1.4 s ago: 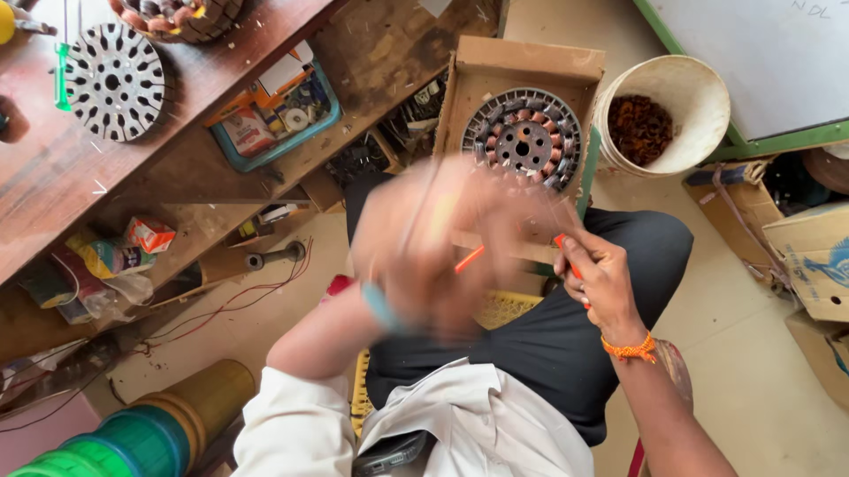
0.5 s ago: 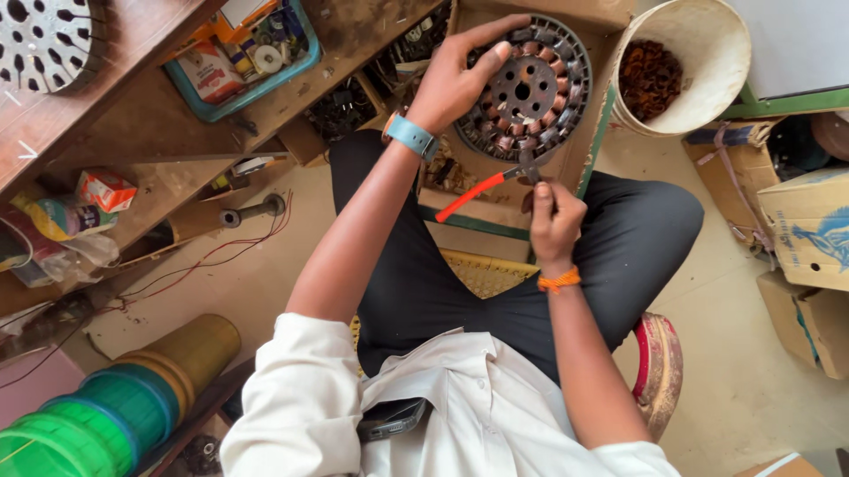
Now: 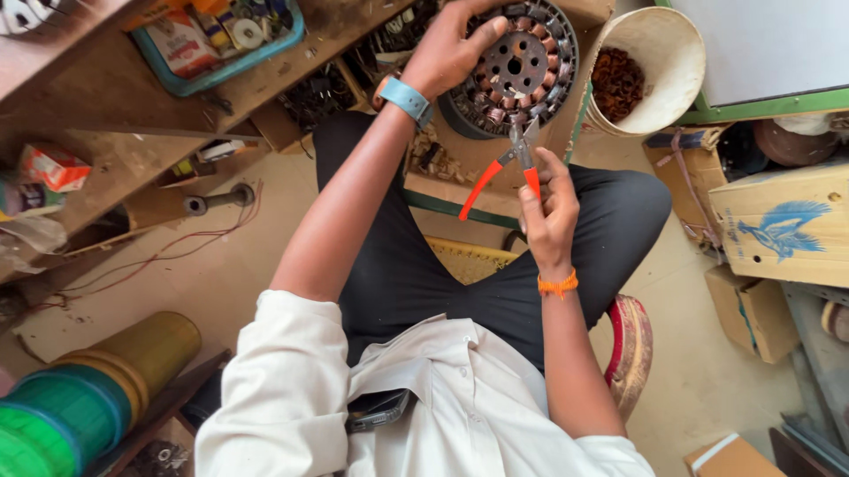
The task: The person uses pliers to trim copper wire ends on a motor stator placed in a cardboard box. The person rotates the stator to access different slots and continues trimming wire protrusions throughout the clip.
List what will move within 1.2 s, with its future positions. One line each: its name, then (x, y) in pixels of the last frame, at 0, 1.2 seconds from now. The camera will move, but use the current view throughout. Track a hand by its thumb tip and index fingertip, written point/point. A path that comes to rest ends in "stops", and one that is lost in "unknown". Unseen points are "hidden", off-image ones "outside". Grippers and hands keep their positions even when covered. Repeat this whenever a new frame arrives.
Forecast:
left hand: (500, 24)/outside (475, 225)/(464, 217)
right hand: (528, 187)/(535, 159) (522, 176)/(503, 166)

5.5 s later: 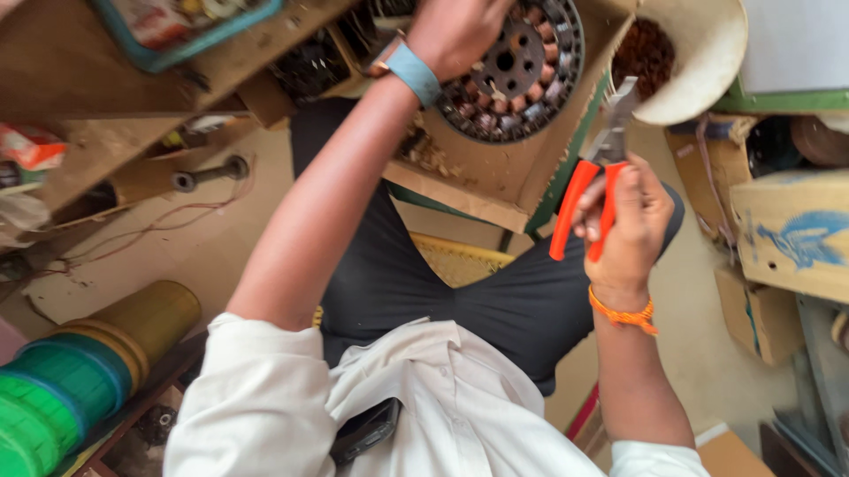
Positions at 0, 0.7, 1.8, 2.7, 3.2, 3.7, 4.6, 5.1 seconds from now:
orange-handled cutting pliers: (600, 162) (604, 150) (529, 169) (515, 174) (514, 170) (511, 157) (499, 158) (488, 152)
left hand: outside (538, 174)/(552, 160) (479, 178)/(489, 198) (475, 20)/(462, 24) unknown
right hand: (630, 175)/(605, 167) (628, 169)/(604, 151) (561, 186)/(553, 159) (548, 186)/(531, 174) (541, 167)/(536, 182) (531, 165)/(529, 159) (522, 164)/(528, 145) (513, 171)/(513, 143)

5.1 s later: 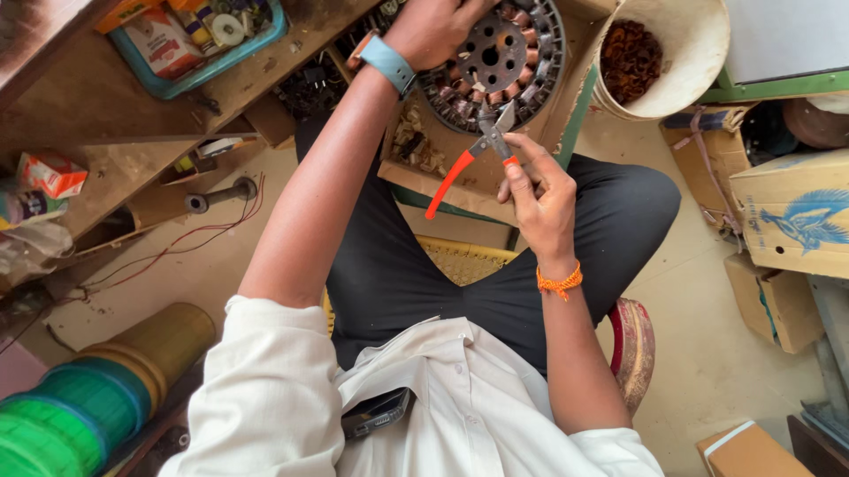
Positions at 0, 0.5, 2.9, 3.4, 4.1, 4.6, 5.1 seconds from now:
orange-handled cutting pliers: (486, 151) (493, 155) (511, 157) (528, 165) (507, 168) (533, 159) (558, 149)
motor stator with copper coils: (497, 67) (495, 64) hidden hidden (500, 62) (511, 44) (508, 43)
right hand: (510, 167)/(509, 141) (524, 186)/(514, 145) (514, 177)/(482, 193) (498, 185)/(492, 179) (486, 193)/(481, 192) (524, 160)/(492, 175) (537, 142)/(526, 145)

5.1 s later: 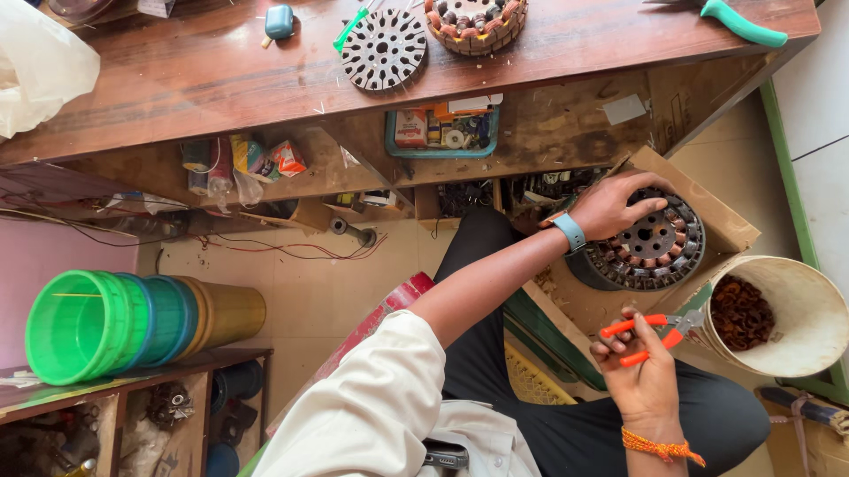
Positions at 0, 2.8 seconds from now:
orange-handled cutting pliers: (657, 333) (627, 343)
right hand: (640, 317)/(628, 315) (625, 345)/(621, 344)

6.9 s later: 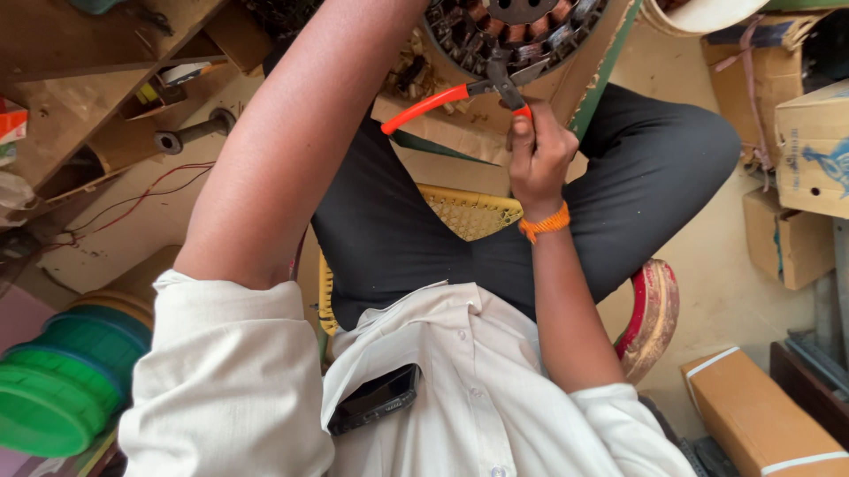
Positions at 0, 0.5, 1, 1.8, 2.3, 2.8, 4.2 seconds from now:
orange-handled cutting pliers: (488, 95) (498, 92) (501, 86) (489, 105) (481, 85) (633, 103) (604, 70)
motor stator with copper coils: hidden hidden (511, 42) (511, 42) hidden hidden outside
right hand: (516, 114)/(513, 111) (525, 122)/(522, 117) (527, 110)/(532, 100) (486, 123)/(447, 125) (447, 105)/(453, 109) (619, 100)/(584, 93) (602, 39)/(577, 43)

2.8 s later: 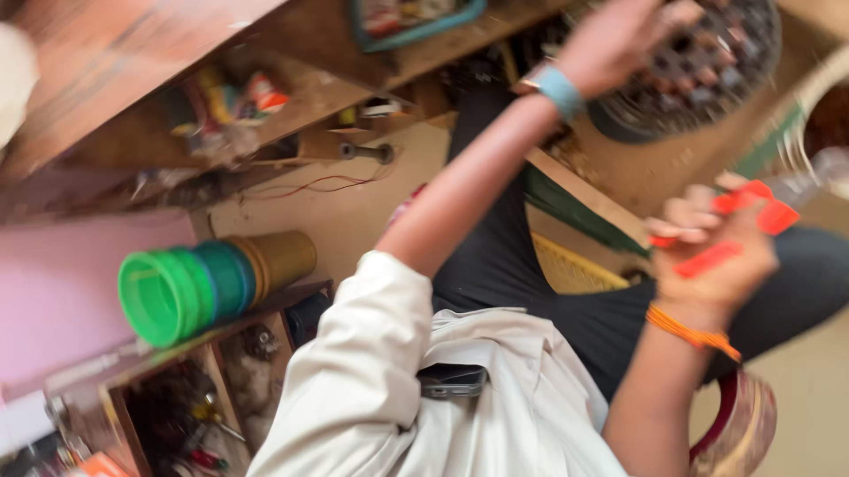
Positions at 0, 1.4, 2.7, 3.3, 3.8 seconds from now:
orange-handled cutting pliers: (756, 205) (735, 189) (723, 210) (676, 187) (681, 178)
motor stator with copper coils: hidden (682, 60) (642, 118) stops
right hand: (742, 199)/(708, 186) (738, 163)/(712, 161) (770, 226)/(701, 228) (683, 200)/(696, 174) (682, 197)/(694, 167)

